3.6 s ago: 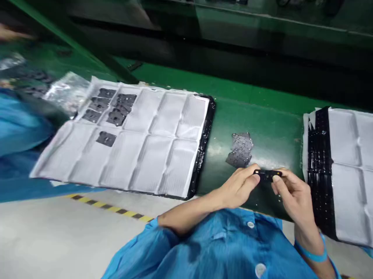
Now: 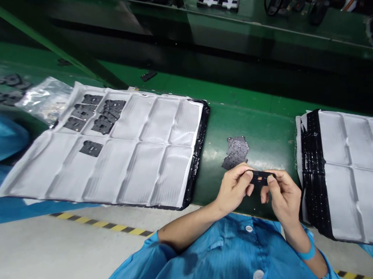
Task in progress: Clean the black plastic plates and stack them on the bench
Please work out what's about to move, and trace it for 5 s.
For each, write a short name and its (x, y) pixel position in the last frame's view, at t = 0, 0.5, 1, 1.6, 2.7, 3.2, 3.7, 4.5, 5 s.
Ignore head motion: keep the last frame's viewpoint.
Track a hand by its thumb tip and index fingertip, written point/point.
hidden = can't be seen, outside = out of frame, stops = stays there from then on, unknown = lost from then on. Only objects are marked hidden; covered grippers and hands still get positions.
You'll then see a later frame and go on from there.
black plastic plate: (260, 177) (260, 179) (260, 179) (259, 179) (262, 187) (262, 188) (244, 183) (235, 171) (235, 171)
black plastic plate: (149, 76) (149, 76) (149, 76) (149, 76) (149, 76) (149, 76) (149, 76) (149, 76) (211, 122)
left hand: (255, 170)/(255, 179) (254, 171)/(258, 180) (254, 172)/(258, 180) (253, 170)/(255, 180) (260, 179)/(243, 195) (249, 181)/(252, 192) (236, 181)/(237, 188) (214, 134)/(208, 141) unknown
right hand: (268, 176)/(263, 176) (269, 176)/(263, 177) (269, 176)/(263, 178) (267, 176)/(261, 178) (271, 181)/(266, 181) (271, 180)/(267, 184) (254, 185)/(252, 181) (253, 182)/(249, 181) (268, 183)/(262, 181)

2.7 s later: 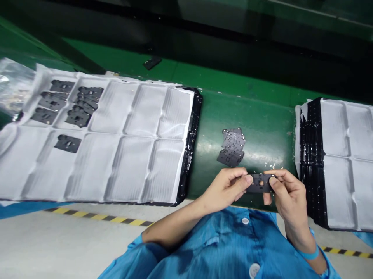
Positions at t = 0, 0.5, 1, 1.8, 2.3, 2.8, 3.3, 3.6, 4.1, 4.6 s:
black plastic plate: (260, 183) (259, 183) (241, 178) (229, 163) stops
black plastic plate: (153, 62) (153, 62) (153, 62) (153, 62) (197, 105) (246, 153) (302, 207) (327, 215) (302, 204) (289, 189)
left hand: (258, 176)/(240, 192) (246, 177)/(249, 188) (232, 177)/(233, 184) (207, 126)/(201, 134) unknown
right hand: (269, 177)/(264, 176) (270, 176)/(265, 179) (251, 181)/(249, 176) (250, 177)/(246, 176) (266, 178)/(259, 175) (267, 177)/(261, 175) (306, 203)/(268, 182) (306, 207)/(286, 203) (291, 192)/(276, 190) (287, 178)/(273, 181)

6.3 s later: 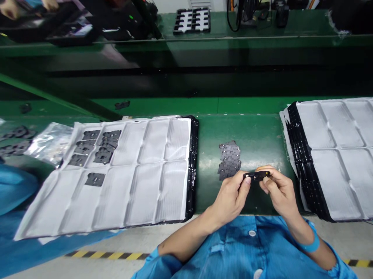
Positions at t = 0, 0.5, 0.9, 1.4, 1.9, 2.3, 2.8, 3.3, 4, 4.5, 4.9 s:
black plastic plate: (256, 176) (253, 175) (251, 176) (252, 176) (255, 174) (255, 173) (253, 172) (252, 172) (248, 173) stops
left hand: (249, 179)/(248, 188) (243, 171)/(240, 185) (240, 170)/(239, 182) (241, 171)/(240, 182) (245, 179)/(243, 183) (247, 169)/(252, 170) (247, 167)/(248, 172) (244, 165)/(245, 174) (241, 167)/(247, 172) (237, 165)/(240, 173) (243, 166)/(242, 172)
right hand: (263, 177)/(256, 177) (259, 178)/(252, 178) (256, 180)/(250, 180) (256, 179)/(251, 180) (261, 175)/(255, 176) (260, 174)/(257, 178) (260, 172)/(255, 177) (257, 176)/(252, 181) (254, 177)/(249, 183) (249, 179)/(243, 179) (254, 177)/(251, 168)

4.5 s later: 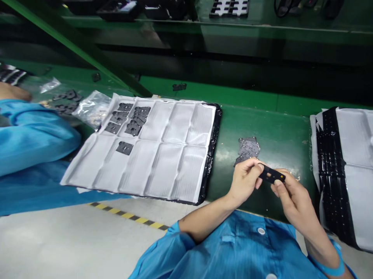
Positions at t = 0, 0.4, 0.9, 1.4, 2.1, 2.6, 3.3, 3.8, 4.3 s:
black plastic plate: (271, 174) (274, 175) (277, 176) (278, 178) (275, 179) (274, 180) (275, 183) (274, 183) (247, 177)
left hand: (265, 164)/(265, 172) (273, 166)/(268, 172) (275, 168)/(272, 175) (277, 172)/(274, 178) (274, 173)/(270, 180) (273, 173)/(269, 180) (272, 177)/(271, 183) (269, 179)/(270, 184) (237, 172)/(241, 172)
right hand: (275, 181)/(267, 180) (280, 180)/(277, 170) (286, 175)/(278, 174) (287, 173)/(278, 175) (285, 173)/(275, 179) (285, 175)/(275, 180) (285, 176)/(278, 182) (283, 175)/(276, 183) (259, 185)/(254, 187)

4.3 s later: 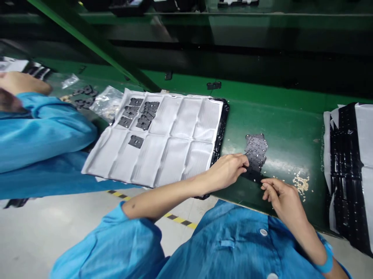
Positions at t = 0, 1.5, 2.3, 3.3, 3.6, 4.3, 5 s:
black plastic plate: (253, 174) (248, 167) stops
black plastic plate: (214, 85) (326, 141) (347, 212) (327, 189) (321, 185) (306, 180) (290, 178)
left hand: (243, 168)/(247, 169) (302, 148)/(289, 147) (294, 193)/(283, 203) (292, 184)/(282, 194) (289, 182)/(281, 191) (280, 169)/(273, 183) (273, 166)/(268, 177)
right hand: (266, 183)/(260, 185) (304, 158)/(302, 146) (311, 181)/(296, 180) (307, 176)/(295, 179) (305, 176)/(293, 179) (300, 178)/(295, 189) (291, 180)/(286, 189)

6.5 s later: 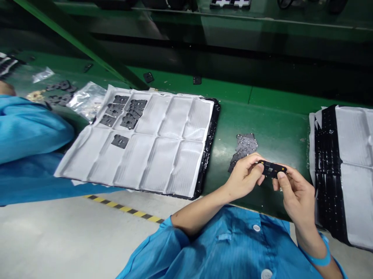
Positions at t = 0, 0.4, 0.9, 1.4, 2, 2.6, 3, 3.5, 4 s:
black plastic plate: (272, 170) (270, 170) (265, 171) (268, 173) (267, 174) (268, 174) (266, 173) (261, 175) (237, 168)
left hand: (268, 164)/(267, 170) (265, 161)/(265, 170) (260, 161)/(260, 171) (267, 166)/(267, 173) (267, 165)/(266, 173) (266, 169)/(268, 177) (265, 166)/(265, 174) (253, 170)/(256, 177) (229, 168)/(232, 161)
right hand: (278, 172)/(272, 170) (276, 174)/(270, 171) (273, 178)/(266, 174) (277, 171)/(274, 171) (278, 172)/(272, 171) (277, 169)/(270, 171) (276, 172)/(269, 172) (267, 172)/(265, 178) (255, 179)/(250, 179)

